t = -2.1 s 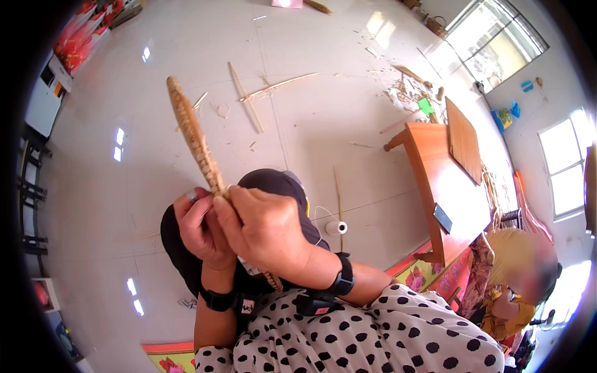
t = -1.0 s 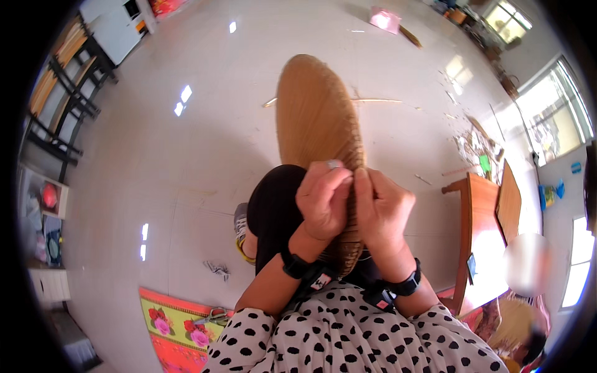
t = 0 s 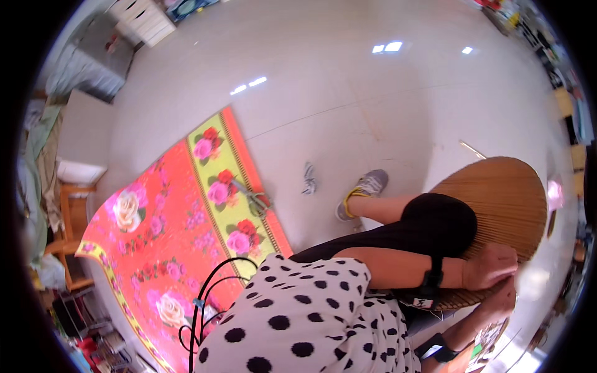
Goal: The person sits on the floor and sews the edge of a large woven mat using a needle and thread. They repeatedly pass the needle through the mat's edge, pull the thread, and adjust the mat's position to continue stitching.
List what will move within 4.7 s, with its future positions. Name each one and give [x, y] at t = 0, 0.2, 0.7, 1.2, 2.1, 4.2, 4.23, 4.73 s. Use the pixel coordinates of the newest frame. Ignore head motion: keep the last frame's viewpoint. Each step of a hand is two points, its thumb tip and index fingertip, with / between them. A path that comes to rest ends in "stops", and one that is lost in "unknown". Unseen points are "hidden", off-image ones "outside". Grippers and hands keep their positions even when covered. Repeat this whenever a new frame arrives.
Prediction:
round woven straw mat: [494, 224] [497, 228] [489, 245] [493, 245] [495, 248] [498, 244] [499, 245] [494, 248]
needle with white thread: hidden hidden [501, 261] [433, 159] [489, 205] [497, 221] [500, 223] [502, 272]
left hand: [508, 281]/[507, 273] [500, 280]/[506, 273] [505, 231]/[505, 233] [398, 142]/[396, 143] [514, 161]/[510, 165] [488, 211]/[494, 226] [489, 219]/[495, 234] [544, 260]/[551, 270]
right hand: [514, 277]/[510, 277] [504, 281]/[499, 280] [499, 274]/[492, 279] [494, 274]/[487, 282] [490, 266]/[485, 276] [498, 272]/[492, 281] [499, 274]/[494, 281] [428, 311]/[444, 287]

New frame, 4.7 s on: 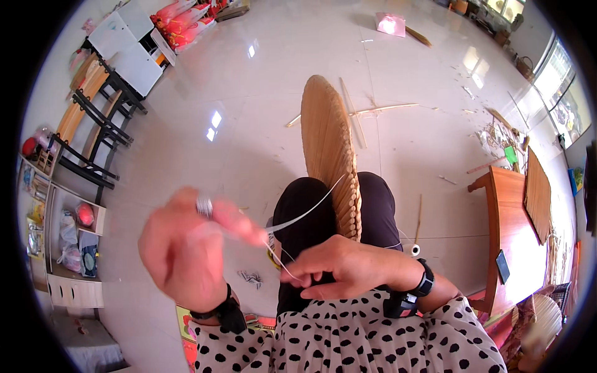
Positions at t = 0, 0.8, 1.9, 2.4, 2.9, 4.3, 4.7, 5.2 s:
needle with white thread: [267, 235] [348, 246] [315, 225] [320, 214] [325, 213] [337, 214] [336, 210] [296, 203]
left hand: [199, 231]/[204, 226] [344, 249]/[342, 239] [302, 223]/[303, 217] [314, 231]/[318, 224] [318, 220]/[326, 217] [329, 216]/[341, 217] [334, 219]/[338, 217] [284, 195]/[288, 188]
right hand: [308, 296]/[285, 277] [358, 219]/[344, 218] [340, 228]/[336, 228] [327, 214]/[319, 206] [334, 207]/[331, 209] [347, 200]/[338, 201] [342, 202]/[337, 206] [355, 192]/[366, 177]

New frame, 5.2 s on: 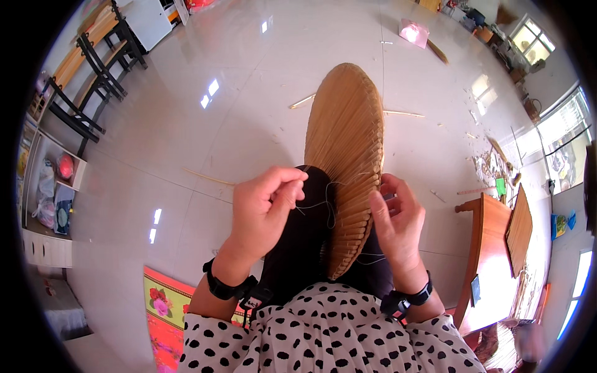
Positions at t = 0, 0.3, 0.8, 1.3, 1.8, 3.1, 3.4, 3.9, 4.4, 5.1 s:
round woven straw mat: [346, 166] [346, 162] [346, 155] [346, 158] [344, 159] [340, 157] [313, 149] [309, 154] [310, 151] [314, 150]
needle with white thread: [309, 193] [342, 179] [349, 175] [352, 177] [362, 183] [346, 183] [303, 196] [272, 201] [275, 197] [283, 195]
left hand: [297, 182]/[302, 175] [332, 180]/[335, 175] [354, 199]/[358, 196] [337, 180]/[338, 173] [347, 194]/[348, 188] [322, 191]/[333, 185] [287, 194]/[300, 187] [261, 201]/[274, 191] [260, 204]/[278, 191] [274, 193]/[281, 189]
right hand: [370, 193]/[382, 180] [370, 190]/[384, 177] [367, 197]/[380, 180] [369, 199]/[382, 182] [371, 203]/[383, 186] [350, 204]/[365, 181] [310, 210]/[329, 182] [295, 234]/[309, 194] [299, 233]/[312, 196] [303, 231]/[316, 201]

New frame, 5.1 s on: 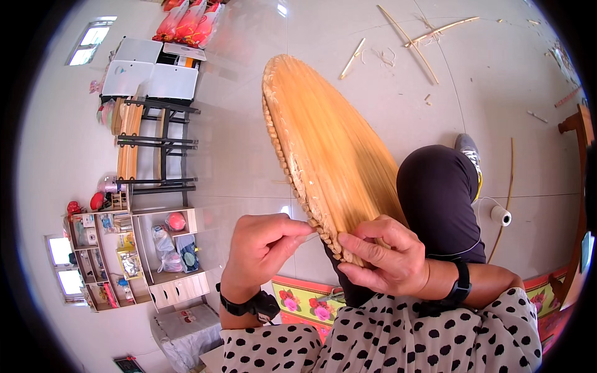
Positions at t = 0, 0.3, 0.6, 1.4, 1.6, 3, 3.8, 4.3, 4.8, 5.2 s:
round woven straw mat: [336, 163] [337, 161] [337, 161] [337, 162] [338, 163] [331, 199] [398, 112] [429, 149] [429, 156] [438, 157]
needle with white thread: [313, 234] [315, 234] [315, 233] [311, 231] [313, 229] hidden hidden hidden hidden [376, 208]
left hand: [303, 235]/[307, 230] [306, 236]/[309, 230] [310, 236]/[309, 231] [306, 234]/[304, 231] [307, 231]/[304, 232] [300, 177]/[298, 167] [376, 159]/[365, 155] [441, 226]/[434, 203] [441, 213]/[438, 215] [351, 201]/[361, 206]
right hand: [344, 263]/[341, 238] [343, 266]/[343, 238] [342, 265]/[341, 237] [342, 265]/[339, 232] [344, 265]/[339, 233] [380, 262]/[373, 262] [408, 163]/[411, 127] [446, 186]/[465, 204] [446, 206]/[463, 225] [456, 200]/[474, 223]

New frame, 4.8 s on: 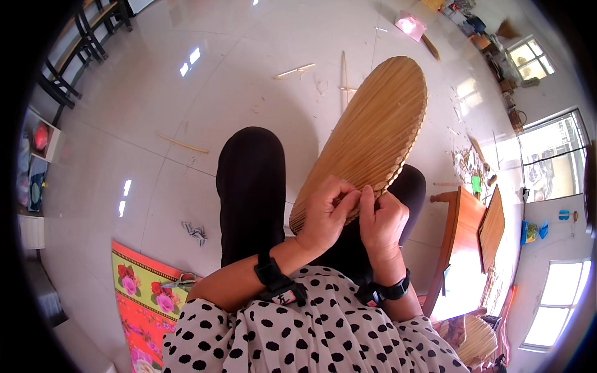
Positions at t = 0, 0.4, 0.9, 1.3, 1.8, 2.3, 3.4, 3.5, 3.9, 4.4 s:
round woven straw mat: [364, 149] [368, 153] [363, 157] [364, 150] [362, 149] [333, 140] [303, 130] [304, 128] [297, 128] [300, 124]
needle with white thread: hidden [321, 165] [146, 155] [275, 202] [265, 165] [276, 171] [254, 175] [252, 175] [272, 175] [270, 191]
left hand: [355, 195]/[352, 196] [300, 151]/[306, 160] [89, 146]/[95, 141] [343, 220]/[347, 200] [252, 157]/[256, 139] [315, 214]/[314, 168] [269, 215]/[266, 198] [260, 213]/[258, 202] [276, 200]/[274, 163] [258, 194]/[268, 196]
right hand: [365, 188]/[373, 207] [372, 187]/[380, 210] [359, 201]/[370, 220] [359, 201]/[369, 218] [355, 198]/[369, 215] [325, 213]/[331, 203] [285, 235]/[299, 193] [285, 234]/[300, 192] stops

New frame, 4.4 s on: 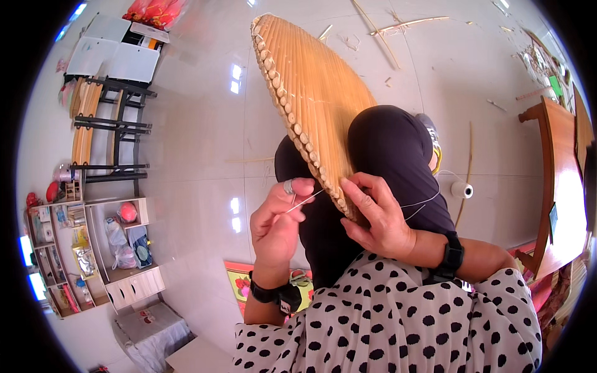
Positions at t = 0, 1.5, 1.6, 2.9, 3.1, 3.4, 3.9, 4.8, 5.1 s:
round woven straw mat: [317, 112] [329, 105] [328, 106] [361, 112] [362, 105] [356, 103] [360, 99] [366, 102] [372, 100]
needle with white thread: [300, 203] [297, 192] [297, 192] [306, 182] [321, 175] [328, 175] [335, 168] [273, 192] [280, 161]
left hand: [289, 211]/[300, 209] [248, 183]/[260, 200] [249, 183]/[260, 200] [295, 190]/[297, 189] [320, 200]/[322, 200] [322, 191]/[324, 191] [340, 195]/[339, 199] [237, 151]/[246, 158] [267, 157]/[271, 156]
right hand: [349, 223]/[344, 180] [340, 227]/[328, 186] [341, 228]/[330, 185] [395, 146]/[406, 142] [406, 141]/[416, 138] [406, 141]/[416, 135] [411, 137]/[421, 134] [401, 150]/[410, 140] [399, 149]/[410, 140]

